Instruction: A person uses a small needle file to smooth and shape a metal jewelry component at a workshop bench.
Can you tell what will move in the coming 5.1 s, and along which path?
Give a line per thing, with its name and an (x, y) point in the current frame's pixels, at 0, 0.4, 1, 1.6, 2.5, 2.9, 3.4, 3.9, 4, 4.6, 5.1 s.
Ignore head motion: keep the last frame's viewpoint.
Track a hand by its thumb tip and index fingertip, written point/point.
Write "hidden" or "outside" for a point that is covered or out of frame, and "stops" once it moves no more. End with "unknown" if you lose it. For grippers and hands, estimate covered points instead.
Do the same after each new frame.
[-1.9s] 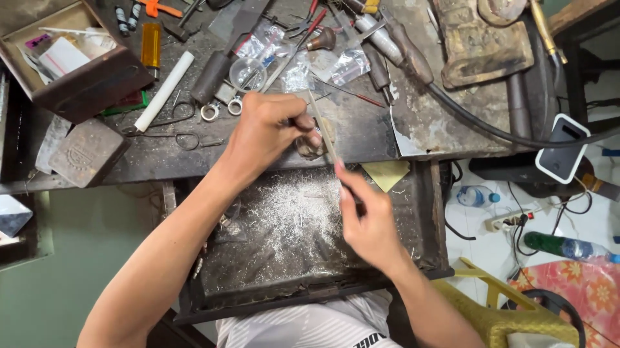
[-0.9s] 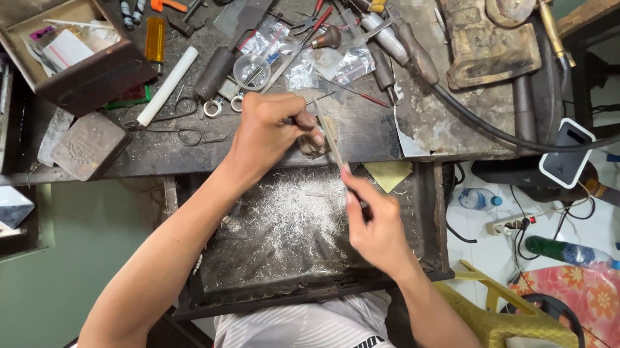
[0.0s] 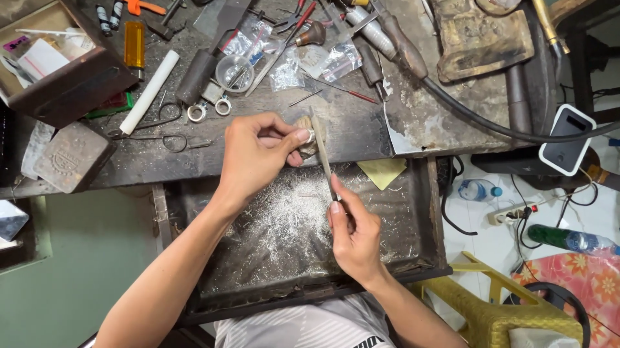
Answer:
silver ring with blue stone: (309, 135) (306, 136) (306, 134) (301, 135) (304, 133) (312, 134) (319, 139) (320, 123) (320, 123) (328, 122) (324, 114)
long steel hand file: (325, 162) (317, 161) (312, 115) (309, 165) (313, 132) (322, 130) (327, 132) (338, 132) (332, 137) (347, 133) (343, 120)
left hand: (304, 133)/(300, 132) (304, 131)/(301, 133) (303, 128)/(299, 134) (303, 128)/(299, 138) (303, 127)/(300, 137) (306, 135)/(308, 123) (319, 140)/(319, 129) (317, 132)/(316, 115) (323, 133)/(318, 116) (336, 129)/(324, 111) (318, 117)/(323, 92)
right hand: (336, 207)/(329, 182) (322, 207)/(310, 193) (318, 167)/(307, 152) (309, 209)/(299, 197) (318, 184)/(306, 168) (339, 178)/(331, 150) (346, 180)/(338, 153) (352, 180)/(347, 153) (349, 181)/(340, 155) (360, 184)/(355, 157) (363, 158)/(357, 145)

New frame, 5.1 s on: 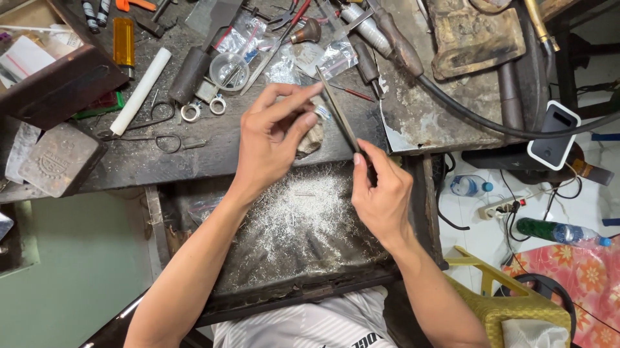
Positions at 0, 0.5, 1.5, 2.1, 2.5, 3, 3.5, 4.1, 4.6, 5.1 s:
silver ring with blue stone: (322, 112) (298, 101) (291, 102) (293, 102) (284, 96) hidden hidden hidden hidden hidden
long steel hand file: (341, 118) (319, 108) (318, 132) stops
wide brush with yellow handle: hidden hidden outside (330, 75) (331, 76) (316, 85) (311, 77) (324, 73) (345, 41) (408, 21)
left hand: (316, 115)/(321, 90) (295, 107)/(296, 87) (301, 111)/(282, 91) (300, 111)/(289, 89) (290, 104)/(286, 90) (272, 84)/(275, 93) (245, 73)/(278, 66) (291, 99)/(286, 97) (285, 87)/(284, 68) (355, 71)/(362, 75)
right hand: (360, 156)/(354, 143) (342, 138)/(340, 135) outside (348, 80)/(338, 62) (356, 78)/(345, 60) (335, 81)/(343, 55) (322, 82)/(330, 52) (343, 71)/(351, 32) (358, 40)/(368, 0) (421, 19)/outside

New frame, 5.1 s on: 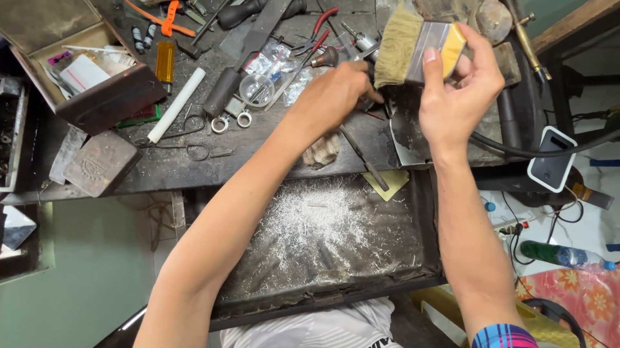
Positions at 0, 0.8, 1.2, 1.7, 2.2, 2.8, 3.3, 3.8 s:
silver ring with blue stone: hidden (324, 109) (311, 108) (307, 107) (302, 104) (308, 108) (315, 115) (314, 118)
wide brush with yellow handle: (420, 50) (357, 83) (349, 84) (355, 79) (360, 77) (393, 37) (382, 35) (381, 34)
left hand: (371, 91)/(377, 95) (327, 117)/(327, 109) (318, 117)/(306, 92) (318, 116)/(313, 98) (305, 111)/(303, 84) (303, 113)/(307, 90) (315, 122)/(318, 106) (312, 123)/(306, 102)
right hand: (432, 49)/(454, 25) (377, 82)/(370, 57) (364, 88)/(362, 61) (370, 88)/(364, 67) (372, 82)/(373, 58) (407, 25)/(421, 5) (410, 39)/(425, 15) (370, 122)/(363, 111)

